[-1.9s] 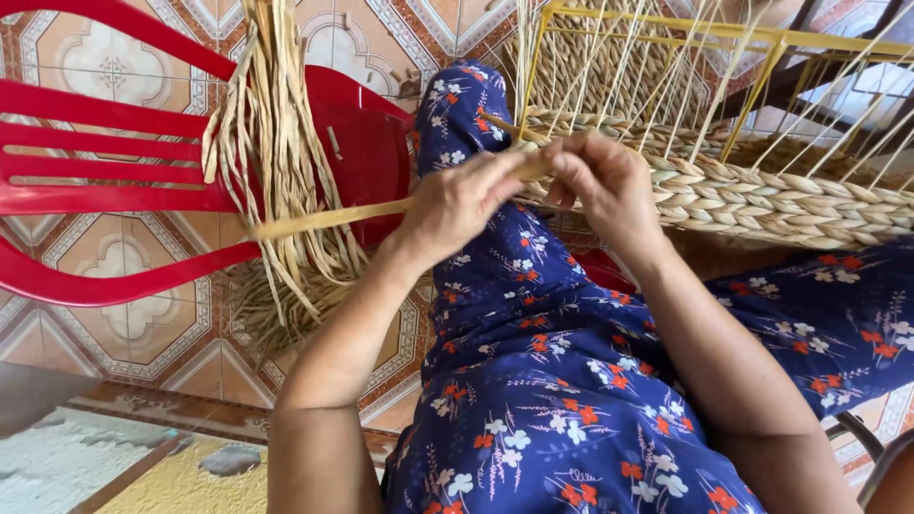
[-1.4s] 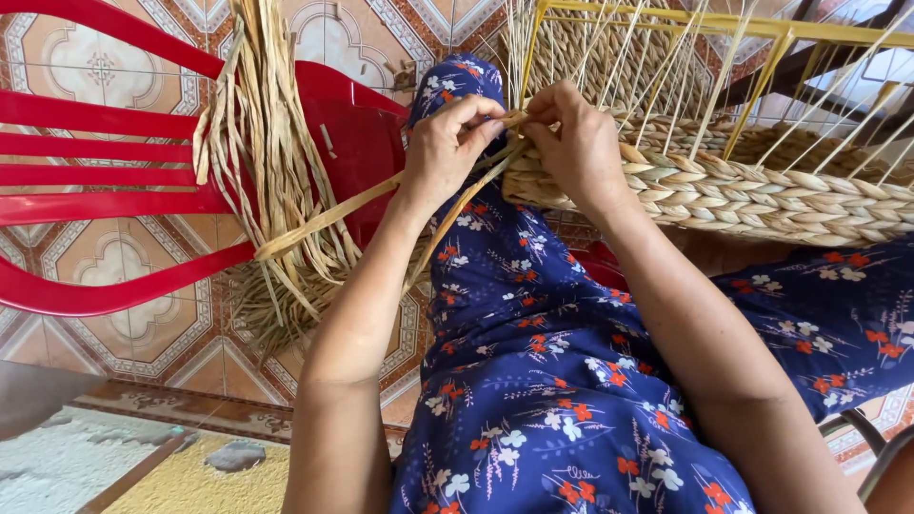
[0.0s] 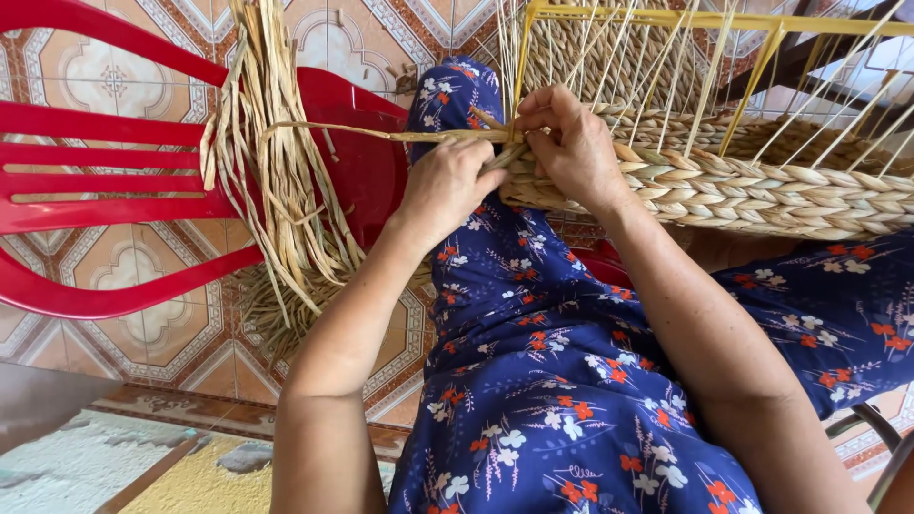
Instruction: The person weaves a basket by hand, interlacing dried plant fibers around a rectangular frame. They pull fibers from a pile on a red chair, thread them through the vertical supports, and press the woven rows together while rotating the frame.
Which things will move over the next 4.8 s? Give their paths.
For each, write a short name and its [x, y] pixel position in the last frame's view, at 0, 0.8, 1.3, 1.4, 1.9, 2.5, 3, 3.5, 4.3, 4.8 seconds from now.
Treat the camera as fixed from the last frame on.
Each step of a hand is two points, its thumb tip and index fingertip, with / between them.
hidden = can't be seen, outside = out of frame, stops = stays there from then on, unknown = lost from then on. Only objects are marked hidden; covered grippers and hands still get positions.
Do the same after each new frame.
woven basket with yellow frame: [714, 140] [765, 140] [630, 132] [662, 154] [707, 155] [693, 150] [677, 144] [683, 142] [688, 143] [711, 151]
dried fiber strand: [386, 136] [434, 145] [561, 247] [588, 306] [697, 296] [690, 300] [892, 101] [635, 210] [603, 222] [769, 221]
left hand: [506, 176]/[483, 169] [481, 109]/[490, 89] [455, 36]/[473, 2] [484, 73]/[494, 38] [539, 123]/[515, 68] outside [870, 190]/[888, 160] [823, 222]/[827, 233] [787, 273]/[827, 201] [765, 227]/[768, 210]
right hand: [534, 132]/[530, 111] [517, 136]/[531, 124] [783, 234]/[804, 211] [842, 239]/[862, 215] [840, 242]/outside [834, 237]/[864, 227] [846, 226]/[867, 220] [842, 213]/[851, 209] [832, 216]/[845, 215] [794, 243]/[810, 217]

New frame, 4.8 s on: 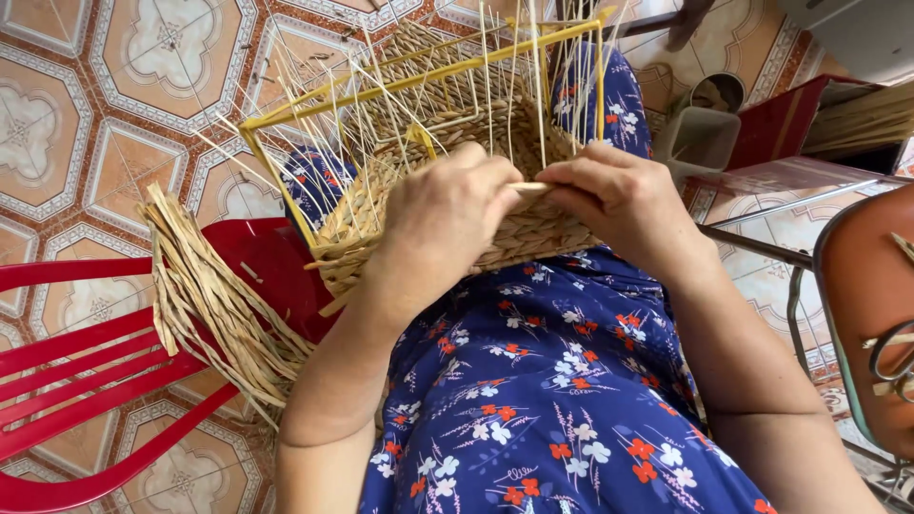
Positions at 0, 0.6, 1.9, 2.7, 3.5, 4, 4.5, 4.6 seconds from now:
dried fiber strand: [521, 187] [447, 180] [349, 249] [341, 255] [350, 263] [404, 236] [363, 140] [364, 157]
left hand: [518, 194]/[510, 182] [541, 147]/[548, 135] [479, 220]/[483, 191] [512, 166]/[525, 162] [469, 232]/[486, 189] [389, 271]/[383, 251] [492, 167]/[501, 169] [486, 162]/[495, 159]
right hand: [555, 191]/[550, 167] [573, 158]/[573, 148] [559, 150]/[565, 141] [544, 164]/[545, 151] [532, 155]/[535, 148] [497, 208]/[487, 182] [522, 180]/[519, 164] [525, 173]/[521, 158]

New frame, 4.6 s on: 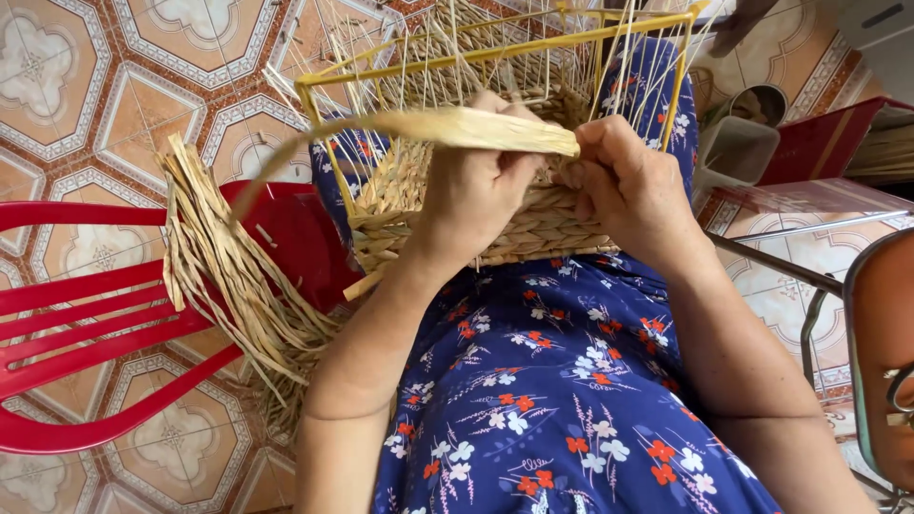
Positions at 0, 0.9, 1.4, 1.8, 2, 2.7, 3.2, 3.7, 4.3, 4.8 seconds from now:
dried fiber strand: [414, 126] [386, 237] [475, 173] [517, 108] [515, 108] [374, 252] [438, 219] [381, 23] [461, 37] [373, 54]
left hand: [543, 147]/[551, 146] [511, 213]/[514, 193] [524, 223]/[497, 198] [527, 174]/[526, 157] [525, 170]/[529, 173] [498, 251]/[498, 177] [437, 227]/[425, 218] [487, 214]/[482, 194] [480, 172]/[487, 169] [444, 167]/[436, 175]
right hand: [579, 165]/[577, 149] [563, 155]/[570, 135] [531, 176]/[533, 158] [552, 168]/[556, 156] [553, 162]/[552, 155] [532, 164]/[534, 150] [497, 208]/[490, 181] [517, 171]/[529, 140] [519, 203]/[503, 177] [552, 185]/[533, 168]

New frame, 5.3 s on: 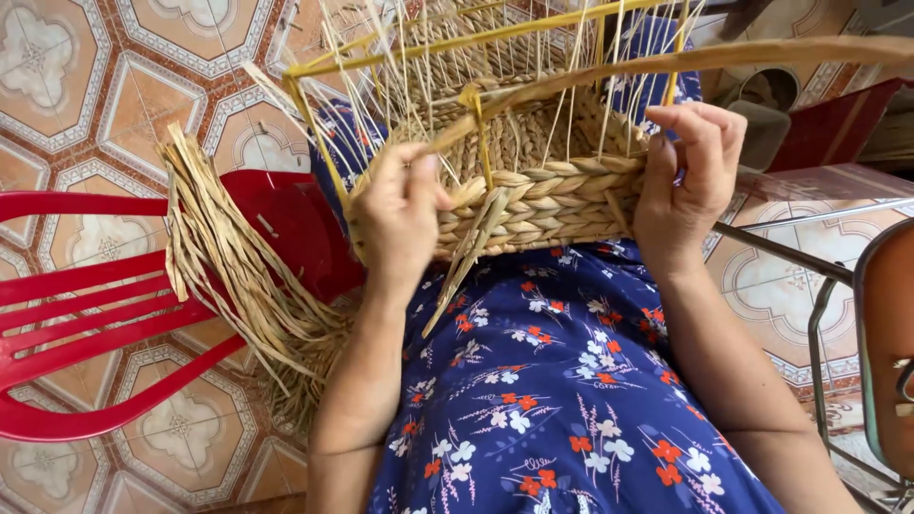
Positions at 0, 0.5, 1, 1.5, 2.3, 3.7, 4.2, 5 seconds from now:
woven basket with yellow frame: [493, 140] [494, 145] [501, 154] [523, 163] [529, 152] [517, 158] [514, 155] [523, 154]
dried fiber strand: [586, 76] [458, 150] [370, 235] [329, 306] [396, 264] [479, 259] [454, 236] [374, 219]
left hand: [437, 161]/[438, 151] [365, 222]/[383, 215] [254, 259]/[285, 250] [373, 277]/[371, 239] [515, 239]/[492, 231] [440, 233]/[436, 225] [426, 268]/[427, 235] [449, 202]/[462, 188]
right hand: [662, 134]/[658, 123] [660, 132]/[644, 134] [666, 142]/[669, 119] [691, 140]/[673, 144] [569, 215]/[552, 174] [512, 191]/[511, 184] [484, 240]/[470, 193] [500, 192]/[496, 184]

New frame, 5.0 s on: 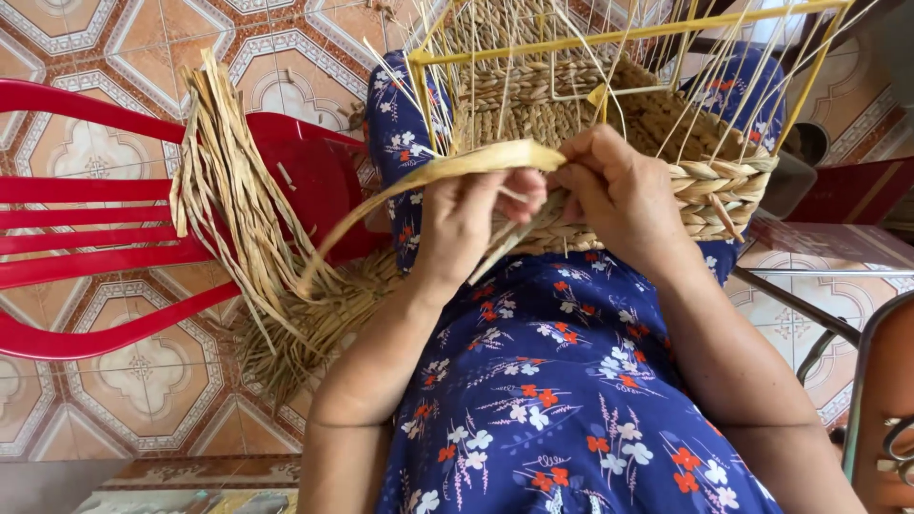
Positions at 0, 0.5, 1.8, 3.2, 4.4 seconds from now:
woven basket with yellow frame: [600, 136] [596, 134] [591, 145] [538, 146] [587, 167]
dried fiber strand: [421, 174] [494, 190] hidden [438, 264] [438, 264]
dried fiber strand: hidden hidden hidden [243, 169] [469, 258]
left hand: [523, 167]/[536, 156] [478, 198]/[466, 191] [520, 182]/[512, 181] [278, 212]/[272, 212] [392, 254]/[395, 206]
right hand: [565, 171]/[563, 162] [547, 175]/[550, 166] [542, 174]/[547, 167] [639, 192]/[636, 196] [444, 293]/[456, 308]

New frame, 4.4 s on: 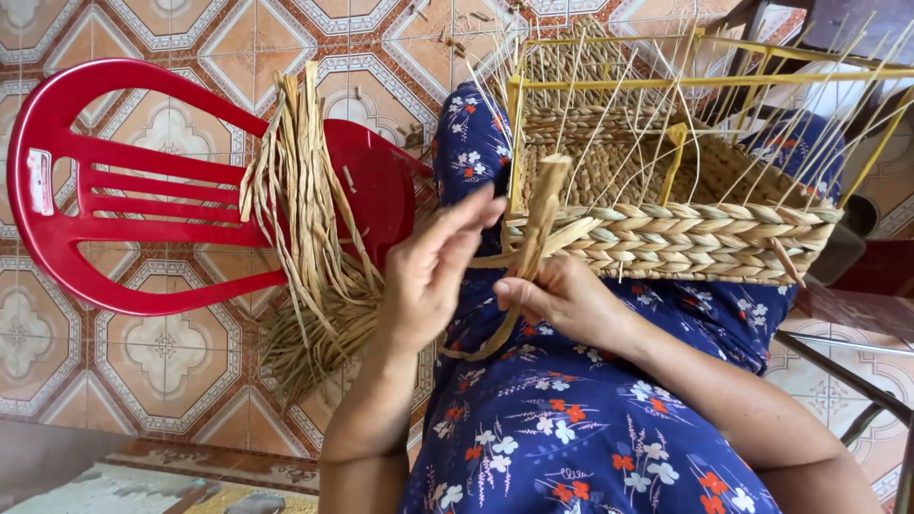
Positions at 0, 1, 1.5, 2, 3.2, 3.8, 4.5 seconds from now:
dried fiber strand: [528, 257] [579, 207] [576, 220] [568, 224] [447, 216] [517, 202] [516, 191]
left hand: [475, 232]/[483, 189] [568, 208]/[575, 193] [577, 209]/[572, 201] [560, 211]/[566, 196] [572, 176]/[567, 182] [488, 208]/[491, 190] [567, 249]/[529, 191]
right hand: [501, 285]/[507, 304] [609, 218]/[618, 211] [604, 238]/[614, 233] [598, 180]/[596, 181] [586, 197]/[582, 184] [574, 188]/[571, 183] [567, 188]/[568, 179]

